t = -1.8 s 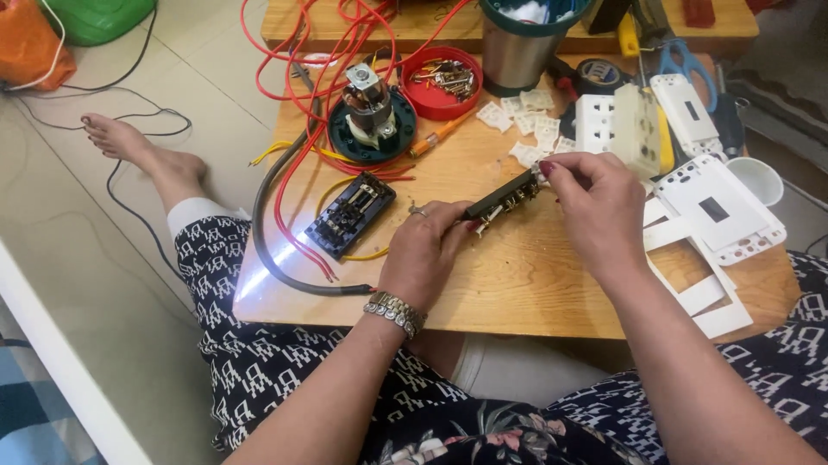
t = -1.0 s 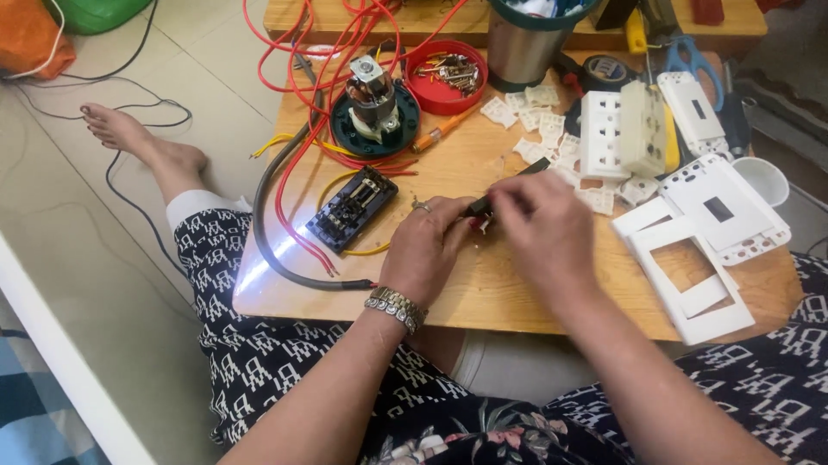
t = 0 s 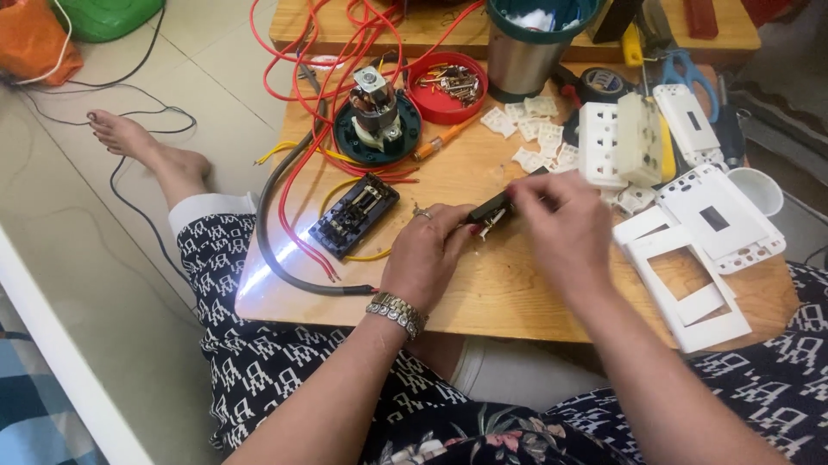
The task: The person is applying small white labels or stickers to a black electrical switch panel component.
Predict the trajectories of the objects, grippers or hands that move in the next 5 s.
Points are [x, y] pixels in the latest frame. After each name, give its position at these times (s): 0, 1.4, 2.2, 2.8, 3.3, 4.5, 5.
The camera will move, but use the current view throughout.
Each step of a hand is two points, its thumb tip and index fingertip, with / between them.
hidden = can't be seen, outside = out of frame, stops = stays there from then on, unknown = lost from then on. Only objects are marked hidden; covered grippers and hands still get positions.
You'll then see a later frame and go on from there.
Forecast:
black socket block with brass contacts: [497, 207] [512, 197] [511, 206] [505, 211] [508, 213] [506, 203] [496, 205]
small white wad: hidden [526, 196] [537, 182] [522, 185] [525, 184] [561, 176] [523, 188]
left hand: [473, 227]/[478, 211] [503, 210]/[506, 195] [498, 222]/[503, 193] [487, 224]/[494, 194] [491, 229]/[500, 204] [486, 223]/[492, 197] [477, 221]/[479, 180]
right hand: [515, 189]/[511, 185] [535, 190]/[531, 180] [552, 167]/[548, 160] [534, 178]/[533, 164] [533, 179]/[532, 168] [572, 179]/[566, 171] [534, 188]/[529, 183]

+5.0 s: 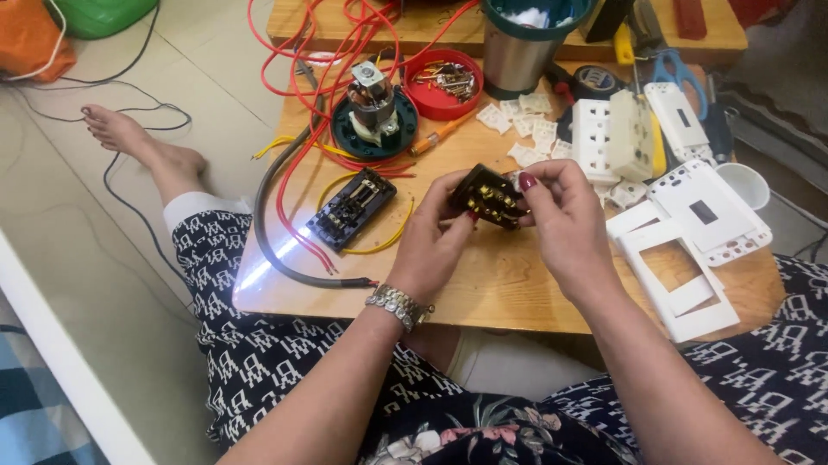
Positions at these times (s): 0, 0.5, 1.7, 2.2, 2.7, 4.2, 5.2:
black socket block with brass contacts: [490, 198] [501, 200] [508, 191] [504, 204] stops
small white wad: [516, 181] [533, 187] [474, 209] [528, 178] [519, 177] [530, 179] [526, 175]
left hand: [472, 213]/[474, 174] [469, 219]/[477, 198] [473, 226]/[475, 213] stops
right hand: [527, 181]/[522, 177] [542, 188]/[543, 183] [485, 205]/[484, 202] [537, 176]/[536, 166] [535, 187]/[526, 170] [539, 189]/[527, 168] [533, 179]/[529, 173]

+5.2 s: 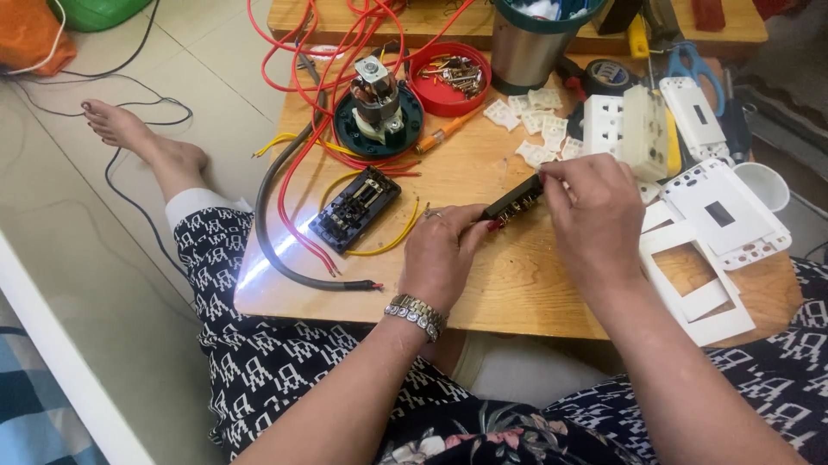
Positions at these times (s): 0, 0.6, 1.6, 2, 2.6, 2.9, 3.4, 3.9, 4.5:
small white wad: [542, 173] [547, 170] [535, 179] [515, 197] [533, 177] [507, 201] [518, 198] [556, 163] [560, 174]
left hand: [486, 225]/[489, 211] [485, 223]/[486, 210] [486, 224]/[489, 212] [485, 225]/[488, 211] [485, 224]/[486, 212] [486, 225]/[486, 212] [490, 225]/[489, 212] [486, 224]/[489, 212] [523, 220]/[512, 192]
right hand: [549, 177]/[545, 170] [556, 169]/[551, 164] [545, 182]/[539, 174] [529, 194]/[522, 186] [542, 176]/[539, 169] [520, 194]/[518, 191] [530, 193]/[525, 189] [567, 162]/[564, 160] [573, 174]/[564, 161]

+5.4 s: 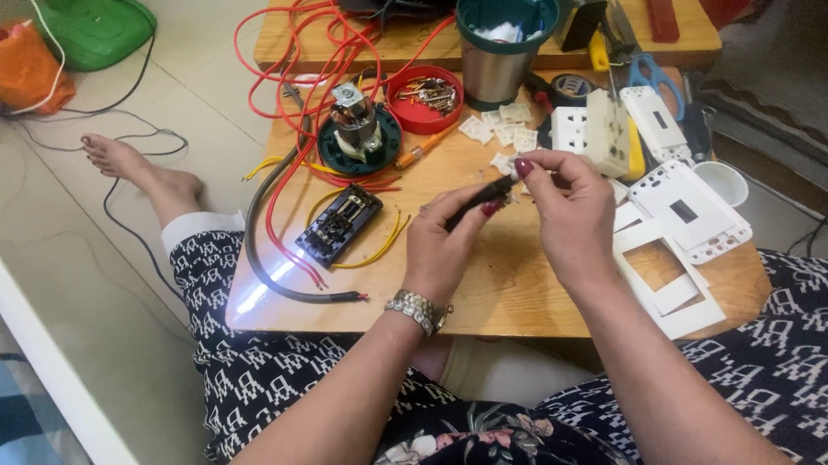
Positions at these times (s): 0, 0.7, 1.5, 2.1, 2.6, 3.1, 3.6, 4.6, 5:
black socket block with brass contacts: [483, 200] [473, 201] [467, 200] [471, 203] [473, 191] [476, 199] [469, 200] [472, 216] [473, 218]
small white wad: [512, 169] [491, 168] [452, 195] hidden hidden hidden [484, 174] [476, 182] [467, 174]
left hand: [492, 206]/[490, 184] [458, 220]/[465, 194] [455, 220]/[462, 194] [459, 219]/[466, 194] [461, 220]/[466, 200] [459, 219]/[466, 193] [460, 226]/[455, 185] [463, 225]/[467, 210] [465, 226]/[468, 210]
right hand: [525, 166]/[523, 157] [498, 158]/[493, 150] [464, 194]/[458, 189] [494, 177]/[489, 174] [461, 202]/[455, 199] [518, 164]/[515, 159] [498, 176]/[491, 170] [492, 177]/[482, 178] [478, 171]/[478, 164]

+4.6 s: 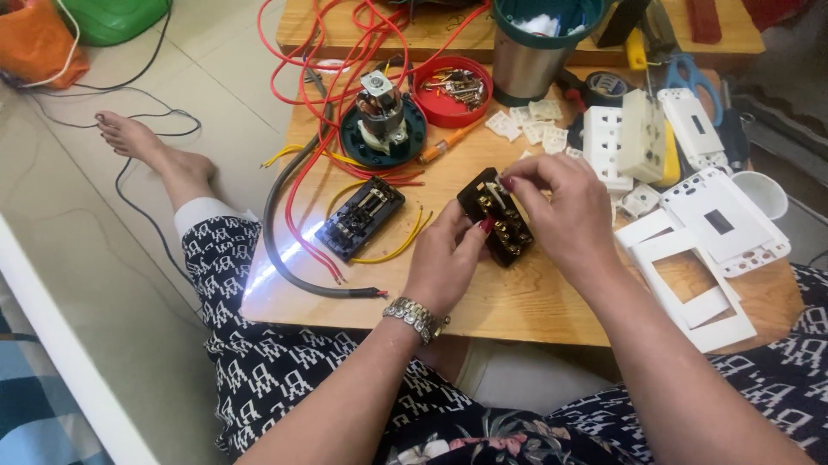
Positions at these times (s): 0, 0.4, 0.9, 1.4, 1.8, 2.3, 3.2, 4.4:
black socket block with brass contacts: [495, 217] [496, 220] [495, 218] [492, 215] [492, 215] [490, 214] [471, 204] [473, 205]
small white wad: [501, 182] [492, 175] [514, 187] [519, 214] [530, 237] [526, 244] [505, 236] [504, 239]
left hand: [486, 226]/[489, 211] [487, 228]/[491, 211] [486, 227]/[487, 212] [486, 225]/[487, 207] [482, 225]/[483, 209] [480, 225]/[479, 205] [461, 209]/[438, 165] [463, 212]/[441, 168]
right hand: [517, 178]/[507, 178] [505, 171]/[505, 165] [526, 187]/[526, 180] [536, 217]/[527, 207] [547, 234]/[537, 228] [543, 244]/[534, 237] [514, 238]/[511, 236] [511, 249]/[510, 242]

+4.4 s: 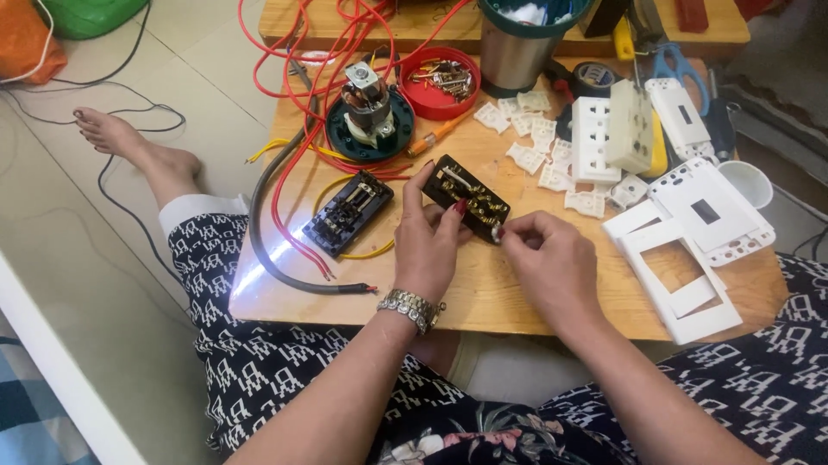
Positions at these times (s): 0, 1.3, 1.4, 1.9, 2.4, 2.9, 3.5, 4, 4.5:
small white wad: [497, 232] [504, 205] [496, 206] [517, 195] [522, 199] [514, 194] [504, 200] [503, 204] [483, 213]
left hand: [456, 206]/[433, 162] [485, 227]/[455, 178] [482, 228]/[456, 177] [487, 226]/[457, 178] [488, 228]/[458, 179] [487, 228]/[456, 180] [482, 228]/[454, 180] stops
right hand: [504, 243]/[503, 236] [507, 213]/[509, 206] [499, 218]/[502, 210] [532, 200]/[530, 192] [533, 205]/[527, 199] [521, 201]/[521, 194] [516, 207]/[509, 201] [514, 211]/[512, 205] [492, 219]/[494, 214]

